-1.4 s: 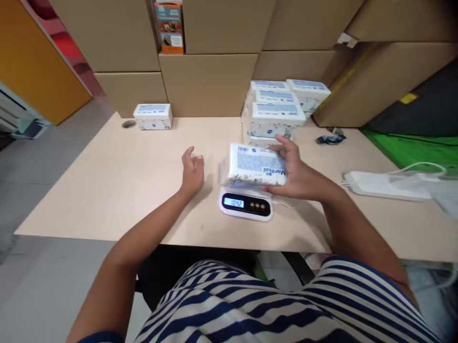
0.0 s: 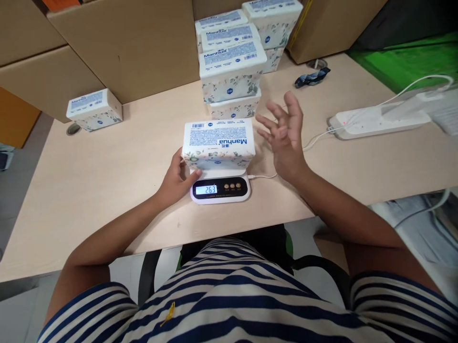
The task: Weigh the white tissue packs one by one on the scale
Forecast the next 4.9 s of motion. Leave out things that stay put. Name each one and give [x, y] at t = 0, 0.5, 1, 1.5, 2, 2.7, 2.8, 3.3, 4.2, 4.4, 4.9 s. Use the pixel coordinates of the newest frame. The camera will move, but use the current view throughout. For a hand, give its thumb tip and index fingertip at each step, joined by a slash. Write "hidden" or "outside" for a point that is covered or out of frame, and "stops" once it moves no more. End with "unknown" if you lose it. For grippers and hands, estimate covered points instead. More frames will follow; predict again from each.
white Manhua tissue pack: [218, 147] [221, 148] [221, 148] [220, 148] [220, 148] [220, 148] [218, 146] [215, 146] [304, 73] [276, 83] [267, 73]
left hand: [200, 173]/[192, 147] [203, 183]/[199, 153] [200, 185]/[181, 144] [178, 169]/[175, 144] [175, 167]/[174, 144] [176, 163]/[184, 149] [176, 165]/[187, 152] [172, 154]/[183, 149] [180, 154]/[181, 151] [180, 156]/[182, 155] [177, 156]/[184, 153]
right hand: [278, 129]/[284, 86] [257, 127]/[231, 131] [253, 130]/[234, 132] [275, 114]/[253, 124] [258, 121]/[244, 128] [252, 146]/[249, 110] [240, 167]/[247, 107] [226, 165]/[235, 102] [285, 89]/[327, 48] [270, 87]/[289, 59] [265, 80]/[273, 69]

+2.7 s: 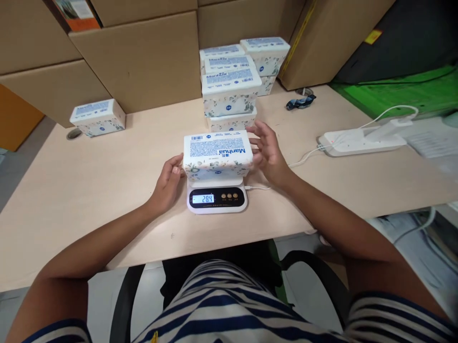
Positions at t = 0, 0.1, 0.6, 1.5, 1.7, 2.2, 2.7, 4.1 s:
white Manhua tissue pack: [218, 155] [218, 152] [213, 151] [290, 90] [267, 98] [261, 91] [270, 96] [270, 96]
left hand: [175, 168]/[183, 155] [175, 169]/[187, 158] [172, 158]/[182, 155] [179, 158]/[180, 158] [179, 161]/[182, 161] [176, 161]/[184, 160] [181, 159]/[181, 156] [120, 140]/[90, 115]
right hand: [250, 153]/[247, 122] [238, 173]/[245, 119] [225, 172]/[234, 114] [280, 106]/[315, 74] [266, 104]/[282, 82] [261, 98]/[268, 89] [273, 96]/[280, 71] [248, 167]/[244, 157]

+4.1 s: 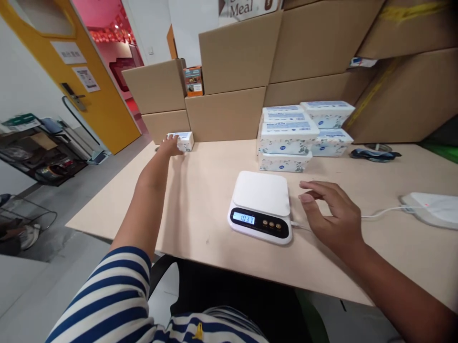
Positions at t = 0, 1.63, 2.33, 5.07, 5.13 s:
white Manhua tissue pack: [180, 142] [198, 156] [266, 182] [268, 180] [271, 175]
left hand: [189, 155]/[178, 136] [202, 166]/[201, 139] [268, 146]/[266, 138] unknown
right hand: [302, 195]/[298, 185] [312, 189]/[305, 180] [319, 166]/[316, 141] [291, 176]/[303, 152] [281, 172]/[302, 146]

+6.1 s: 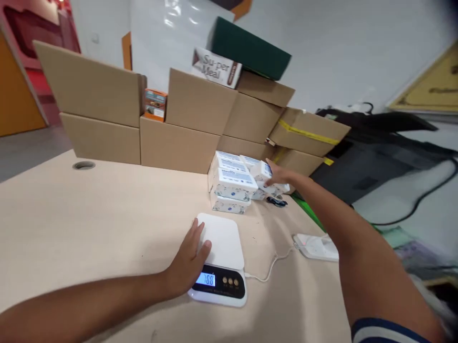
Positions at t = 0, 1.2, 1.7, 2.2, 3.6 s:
white Manhua tissue pack: [258, 171] [265, 187] stops
left hand: [210, 235]/[201, 224] [215, 249]/[215, 246] [215, 253]/[214, 243] [218, 255]/[215, 244] [203, 236]/[205, 210]
right hand: [252, 176]/[252, 154] [263, 262]/[242, 230] [247, 265]/[240, 239] [260, 274]/[242, 251] [232, 190]/[226, 166]

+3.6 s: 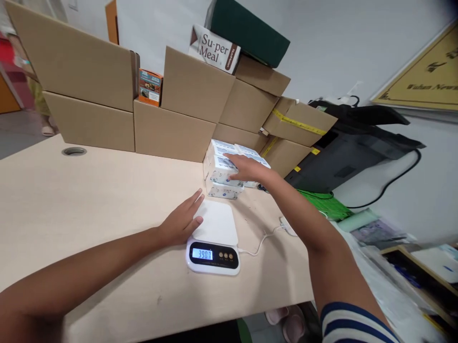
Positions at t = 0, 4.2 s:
white Manhua tissue pack: [226, 171] [227, 216]
left hand: [201, 218]/[203, 196] [189, 198]/[187, 183]
right hand: [229, 178]/[223, 155] [249, 247]/[268, 206]

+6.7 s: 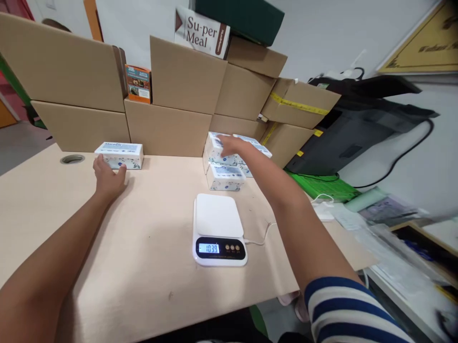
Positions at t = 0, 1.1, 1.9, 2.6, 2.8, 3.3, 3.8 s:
white Manhua tissue pack: [223, 150] [221, 153] [223, 199] [234, 202] stops
left hand: [125, 168]/[99, 156] [131, 169]/[112, 156] [139, 170]/[115, 157] [207, 193]/[223, 189] [208, 194]/[222, 189] [208, 196]/[215, 186] unknown
right hand: [220, 158]/[214, 136] [221, 166]/[217, 137] [228, 222]/[218, 171] [251, 207]/[258, 185] [266, 200]/[246, 186] [257, 209]/[237, 194] [272, 220]/[278, 184]

